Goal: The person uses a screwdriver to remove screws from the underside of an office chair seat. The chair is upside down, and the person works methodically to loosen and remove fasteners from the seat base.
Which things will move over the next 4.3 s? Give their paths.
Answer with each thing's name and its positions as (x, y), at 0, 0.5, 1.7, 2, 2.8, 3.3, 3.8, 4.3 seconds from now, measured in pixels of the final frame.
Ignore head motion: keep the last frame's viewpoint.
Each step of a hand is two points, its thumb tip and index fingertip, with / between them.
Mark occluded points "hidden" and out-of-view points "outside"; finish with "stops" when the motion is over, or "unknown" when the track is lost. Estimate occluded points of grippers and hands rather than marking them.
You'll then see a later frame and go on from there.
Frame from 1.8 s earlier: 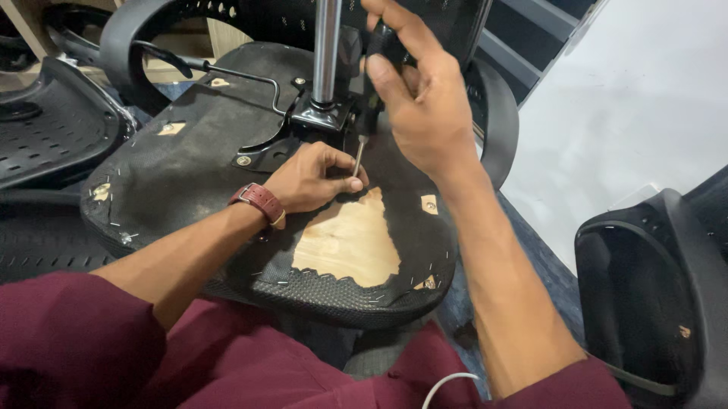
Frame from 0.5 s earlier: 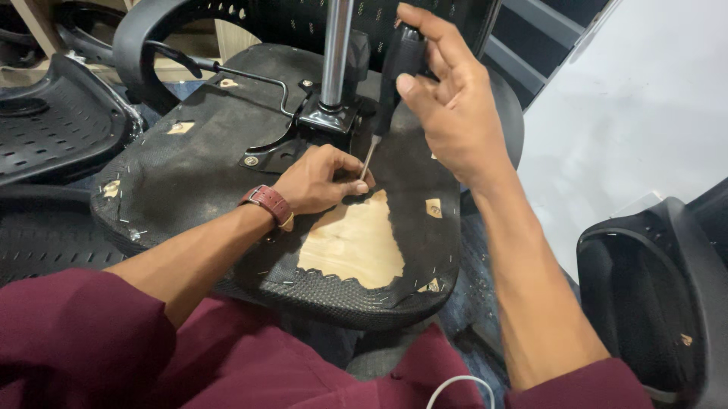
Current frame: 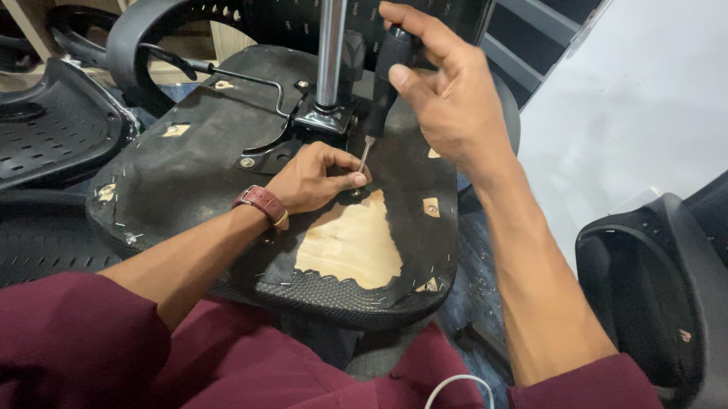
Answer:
black-handled screwdriver: (381, 105) (382, 103) (366, 108) (389, 107) (369, 108) (382, 109) (374, 105) (378, 102)
right hand: (388, 78)/(385, 14) (385, 66)/(396, 15) (351, 84)/(366, 17) (371, 70)/(424, 48) (358, 84)/(347, 50) (356, 66)/(402, 44) (349, 32)/(356, 43) (351, 25)/(373, 43)

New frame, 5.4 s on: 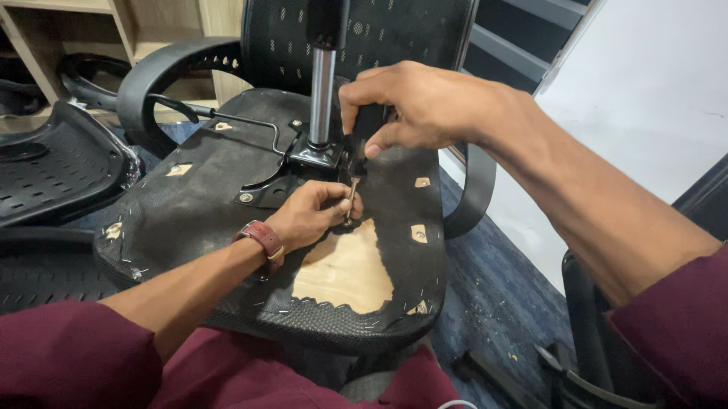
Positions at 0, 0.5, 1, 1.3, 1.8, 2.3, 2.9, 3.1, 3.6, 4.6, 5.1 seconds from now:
black-handled screwdriver: (362, 153) (365, 158) (363, 164) (366, 145) (355, 143) (355, 142) (373, 141) (370, 146) (409, 156) (455, 181) (452, 190)
black office chair with torn seat lining: (280, 202) (280, 202) (280, 202) (280, 202) (280, 202) (280, 202) (280, 202) (280, 202) (280, 202) (283, 217) (287, 221)
left hand: (354, 204)/(359, 215) (355, 200)/(358, 212) (354, 206)/(358, 221) (355, 202)/(357, 217) (342, 188)/(353, 181) (348, 204)/(360, 195) (351, 209)/(356, 215) (355, 208)/(358, 218) (345, 204)/(356, 190) (360, 222)/(348, 181) (357, 225)/(349, 184)
right hand: (361, 164)/(342, 126) (358, 155)/(364, 115) (354, 143)/(391, 110) (366, 122)/(355, 81) (352, 122)/(348, 63) (345, 125)/(353, 68) (347, 114)/(390, 85) (343, 118)/(387, 88) (410, 123)/(455, 99) (458, 145)/(506, 125) (456, 167)/(511, 135)

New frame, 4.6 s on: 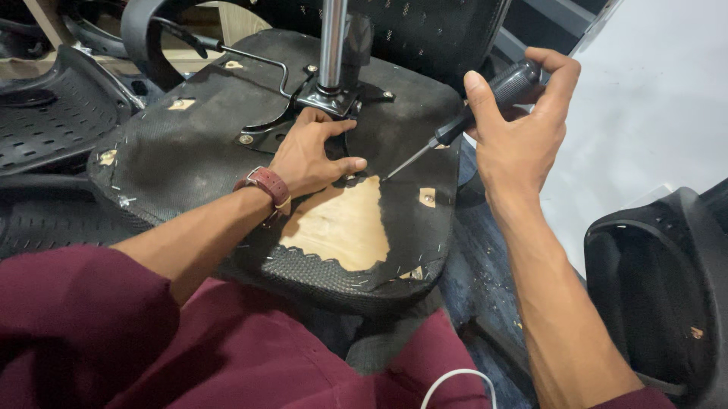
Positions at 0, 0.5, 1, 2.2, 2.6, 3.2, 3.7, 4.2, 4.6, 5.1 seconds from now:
black-handled screwdriver: (464, 120) (458, 128) (467, 141) (425, 175) (427, 181) (414, 185) (411, 179) (408, 180) (407, 179) (431, 179)
black office chair with torn seat lining: (278, 152) (280, 155) (287, 162) (357, 173) (357, 173) (357, 173) (357, 173) (357, 173) (357, 173) (331, 174)
left hand: (360, 166)/(351, 123) (357, 169)/(351, 126) (352, 176)/(349, 129) (324, 212)/(322, 193) (329, 207)/(326, 192) (337, 252)/(351, 239) (349, 250)/(357, 248) (364, 253)/(364, 247) (359, 251)/(361, 247) (388, 255)/(391, 255)
right hand: (471, 77)/(529, 55) (466, 100)/(533, 64) (475, 105)/(534, 55) (425, 149)/(457, 82) (424, 163)/(455, 80) (396, 163)/(410, 84) (429, 141)/(409, 51) (444, 119)/(418, 63) (422, 135)/(424, 73) (444, 145)/(445, 63)

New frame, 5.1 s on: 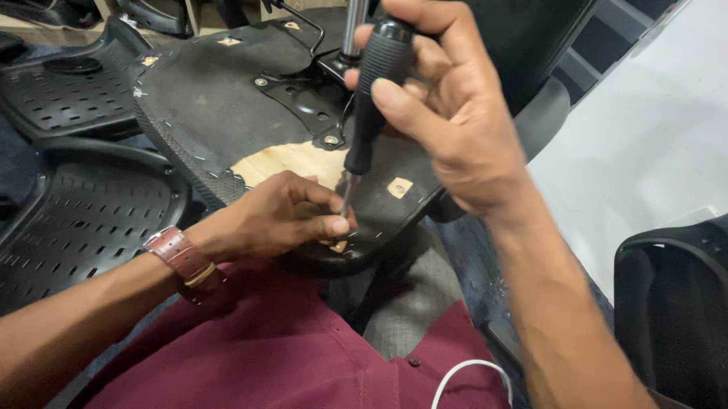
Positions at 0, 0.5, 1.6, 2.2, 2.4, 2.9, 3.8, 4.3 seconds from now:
black-handled screwdriver: (366, 131) (387, 137) (414, 158) (421, 162) (430, 162) (440, 142) (453, 137) (454, 129)
black office chair with torn seat lining: (293, 127) (280, 134) (286, 132) stops
left hand: (343, 226)/(350, 229) (366, 234)/(375, 234) (386, 240)/(395, 238) (391, 235)/(393, 242) (389, 234)/(395, 240) (388, 230)/(392, 234) (398, 226)/(401, 230) (399, 224)/(395, 231)
right hand: (377, 90)/(394, 5) (422, 102)/(428, 39) (419, 118)/(440, 59) (461, 101)/(460, 60) (473, 107)/(477, 60) (472, 119)/(491, 67) (475, 126)/(492, 96) (480, 108)/(499, 81)

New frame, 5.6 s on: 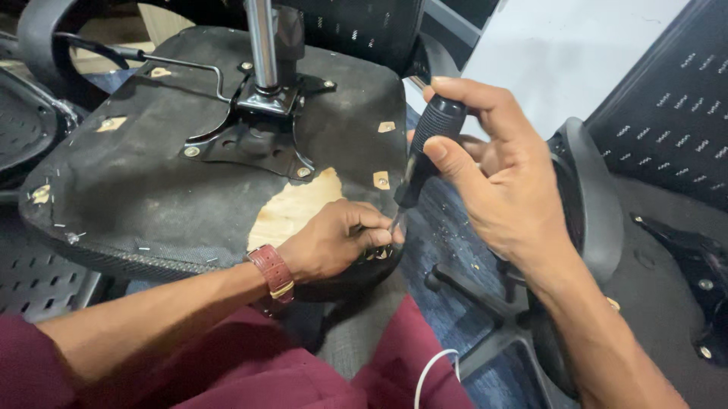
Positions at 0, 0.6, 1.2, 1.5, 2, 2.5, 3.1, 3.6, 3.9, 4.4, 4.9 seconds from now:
black-handled screwdriver: (419, 168) (418, 173) (420, 182) (425, 180) (424, 181) (437, 184) (451, 187) (431, 185) (426, 183) (414, 178) (418, 183)
left hand: (389, 238)/(396, 241) (391, 238)/(396, 242) (387, 244)/(393, 242) (390, 242)/(392, 244) (389, 244)/(392, 244) (385, 242)/(394, 240) (392, 245)/(393, 240) (386, 240)/(393, 243) (392, 239)/(402, 227) (388, 230)/(398, 234) (397, 224)/(396, 223)
right hand: (424, 142)/(433, 81) (422, 158)/(436, 93) (444, 174)/(448, 118) (429, 176)/(448, 105) (435, 169)/(437, 97) (438, 175)/(462, 113) (429, 173)/(469, 78) (435, 163)/(447, 82) (425, 151)/(437, 94) (448, 160)/(439, 93) (438, 152)/(441, 90)

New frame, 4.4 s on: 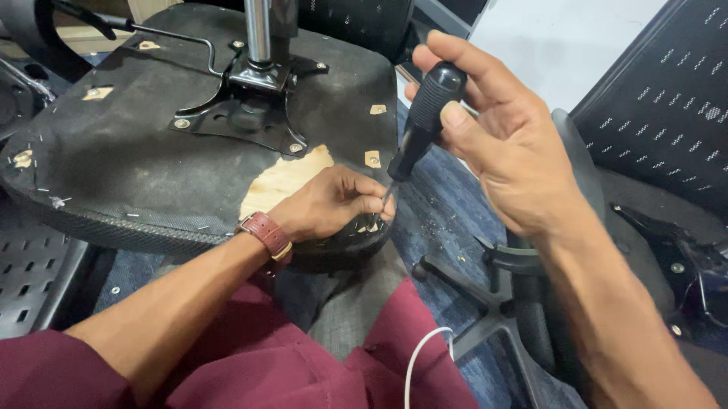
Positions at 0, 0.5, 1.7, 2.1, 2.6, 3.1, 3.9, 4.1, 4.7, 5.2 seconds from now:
left hand: (384, 206)/(393, 211) (394, 199)/(393, 199) (420, 187)/(418, 153) (412, 158)/(416, 147) (404, 160)/(417, 143) (407, 165)/(396, 154) (396, 158)/(408, 147) (400, 167)/(410, 170) (402, 175)/(413, 159) (404, 159)/(411, 156)
right hand: (449, 118)/(442, 56) (441, 109)/(445, 53) (421, 105)/(436, 68) (434, 118)/(438, 54) (436, 118)/(434, 42) (420, 93)/(428, 23) (428, 99)/(422, 35) (396, 107)/(412, 47) (404, 106)/(425, 49) (431, 92)/(437, 53)

